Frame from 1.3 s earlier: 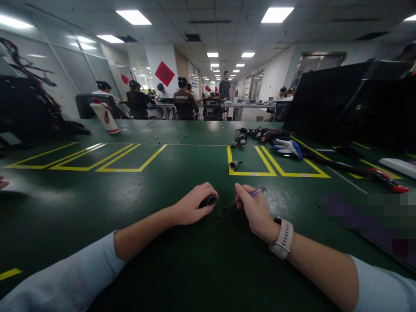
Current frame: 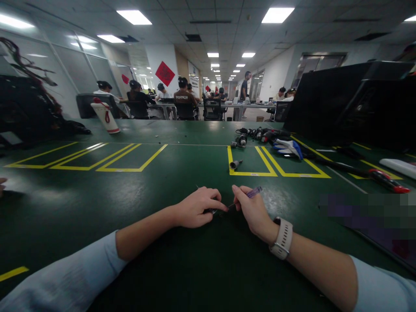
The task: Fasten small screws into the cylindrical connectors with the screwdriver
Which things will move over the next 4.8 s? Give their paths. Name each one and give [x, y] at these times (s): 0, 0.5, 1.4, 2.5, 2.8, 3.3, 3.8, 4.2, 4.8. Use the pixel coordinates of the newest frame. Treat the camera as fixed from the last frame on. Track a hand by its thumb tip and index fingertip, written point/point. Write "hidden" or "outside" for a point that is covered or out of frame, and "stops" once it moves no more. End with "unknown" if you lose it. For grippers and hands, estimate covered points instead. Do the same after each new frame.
purple-handled screwdriver: [250, 195] [253, 192] [248, 192] [249, 189] [248, 187] [241, 197] [235, 204] [231, 208] [252, 201]
cylindrical metal connector: [209, 211] [211, 211] [204, 190] [216, 178] [206, 191] [205, 189] [208, 186] [206, 188] [206, 189]
left hand: [211, 215]/[227, 215] [212, 216]/[227, 211] [207, 196]/[211, 181] [211, 182]/[220, 175] [205, 187]/[212, 183] [206, 181]/[212, 181] [207, 190]/[212, 177] [209, 189]/[212, 179] [209, 189]/[211, 182]
right hand: [232, 187]/[235, 202] [239, 182]/[241, 195] [233, 183]/[235, 196] [240, 179]/[241, 185] [240, 179]/[241, 184] [228, 193]/[222, 193] [223, 200]/[213, 196] [220, 205]/[208, 198] [231, 192]/[228, 210]

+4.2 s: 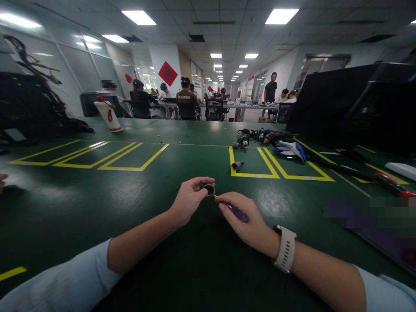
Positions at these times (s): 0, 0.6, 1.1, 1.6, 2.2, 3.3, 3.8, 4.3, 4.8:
purple-handled screwdriver: [235, 211] [256, 204] [248, 201] [260, 201] [248, 224] [247, 201] [255, 193] [249, 215] [246, 221]
cylindrical metal connector: [209, 189] [208, 190] [208, 190] [214, 200] stops
left hand: [212, 190]/[214, 180] [211, 190]/[214, 183] [211, 192]/[214, 182] [217, 202]/[218, 188] [219, 203]/[222, 194] [215, 205]/[219, 192] [215, 201]/[217, 191] [218, 201]/[220, 193] [215, 201]/[220, 197]
right hand: [223, 207]/[211, 200] [234, 194]/[231, 213] [232, 194]/[234, 213] [244, 188]/[239, 206] [231, 211]/[230, 223] [230, 193]/[234, 211] [245, 181]/[241, 197] [232, 204]/[229, 215] [229, 211]/[226, 221]

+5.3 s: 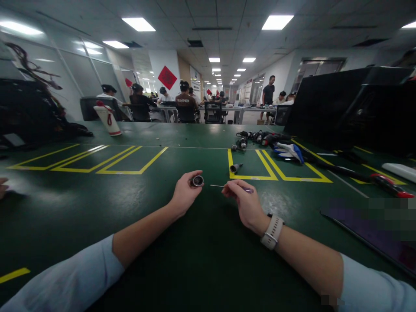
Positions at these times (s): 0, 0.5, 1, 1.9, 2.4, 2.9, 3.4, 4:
purple-handled screwdriver: [237, 188] [222, 185] [224, 182] [221, 182] [214, 187] stops
left hand: [202, 188]/[202, 172] [207, 185]/[207, 176] [206, 186]/[205, 177] [206, 186]/[205, 178] [204, 185]/[199, 181] [206, 186]/[202, 185] stops
right hand: [228, 182]/[225, 187] [212, 181]/[207, 185] [216, 180]/[212, 182] [218, 178]/[214, 182] [215, 181]/[211, 185] stops

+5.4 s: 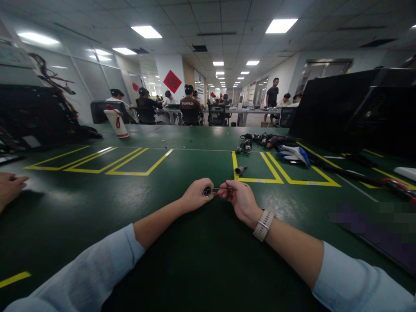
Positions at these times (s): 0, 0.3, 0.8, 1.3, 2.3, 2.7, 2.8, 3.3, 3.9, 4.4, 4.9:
purple-handled screwdriver: [226, 189] [228, 187] [229, 186] [231, 187] [229, 187] [227, 189] [227, 189] [227, 189] [227, 186] [233, 183] [225, 186]
cylindrical metal connector: [207, 191] [208, 193] [207, 191] [207, 192] [207, 192] [207, 192] [207, 192] [207, 193] [205, 190] [204, 188] [215, 186]
left hand: [215, 194]/[211, 194] [215, 195]/[212, 195] [216, 195]/[212, 194] [216, 195]/[212, 194] [215, 194]/[212, 194] [216, 194]/[211, 195] [216, 194]/[211, 195] [219, 196]/[212, 197] [220, 195]/[211, 193] [216, 188]/[211, 193] [215, 181]/[216, 189]
right hand: [226, 181]/[222, 186] [223, 183]/[219, 190] [226, 181]/[222, 187] [224, 183]/[220, 193] [222, 182]/[219, 190] [227, 182]/[223, 187] [228, 182]/[224, 186] [226, 182]/[222, 188] [227, 180]/[224, 187] [236, 177]/[234, 182] [213, 194]/[217, 189]

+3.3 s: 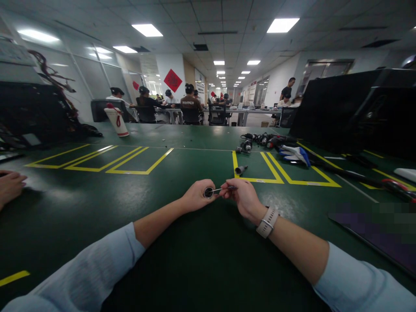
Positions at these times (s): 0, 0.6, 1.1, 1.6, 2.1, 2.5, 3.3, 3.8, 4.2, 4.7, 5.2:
purple-handled screwdriver: [228, 188] [227, 186] [234, 183] [226, 185] [238, 178] [274, 166] [239, 170] [225, 196] [233, 222] [235, 221] [239, 221]
cylindrical metal connector: [208, 192] [206, 189] [205, 187] [216, 185] [227, 170] [242, 171] [269, 173] stops
cylindrical metal connector: [241, 171] [241, 171] [241, 171] [241, 171] [241, 171] [241, 171] [242, 171] [227, 227] [226, 237] [224, 237] [219, 207]
left hand: [219, 196]/[213, 196] [220, 194]/[212, 193] [216, 187]/[211, 192] [216, 180]/[217, 188] [213, 177]/[214, 169] [217, 180]/[218, 174] [219, 182]/[218, 177] [231, 237]/[233, 223] [226, 245]/[236, 234] [223, 245]/[238, 233] [222, 238]/[236, 234]
right hand: [226, 181]/[223, 187] [228, 179]/[225, 186] [236, 177]/[235, 182] [214, 193]/[217, 189] [231, 176]/[232, 178] [270, 168]/[270, 166] [236, 175]/[234, 172] [228, 215]/[222, 213] [225, 238]/[223, 225] [224, 247]/[224, 220] [235, 239]/[226, 213]

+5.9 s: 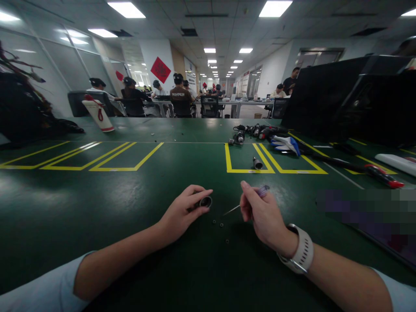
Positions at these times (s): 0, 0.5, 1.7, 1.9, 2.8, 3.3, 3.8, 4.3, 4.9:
purple-handled screwdriver: [254, 196] [247, 198] [239, 209] [238, 209] [236, 211] [238, 204] [234, 210] [237, 207] [230, 221]
cylindrical metal connector: [205, 202] [203, 199] [207, 196] [207, 196] [207, 196] [206, 196] [205, 193] [203, 194] [202, 197]
left hand: [204, 208]/[214, 192] [205, 203]/[208, 187] [208, 200]/[211, 186] [207, 202]/[212, 188] [207, 201]/[212, 189] [208, 202]/[212, 190] [208, 198]/[208, 183] [207, 196]/[207, 183] [207, 195]/[207, 186]
right hand: [242, 185]/[240, 205] [229, 191]/[236, 214] [223, 206]/[221, 218] [222, 205]/[220, 216] [220, 209]/[217, 218] [223, 200]/[217, 208] [219, 210]/[210, 211] [223, 206]/[215, 208] [217, 219]/[208, 221]

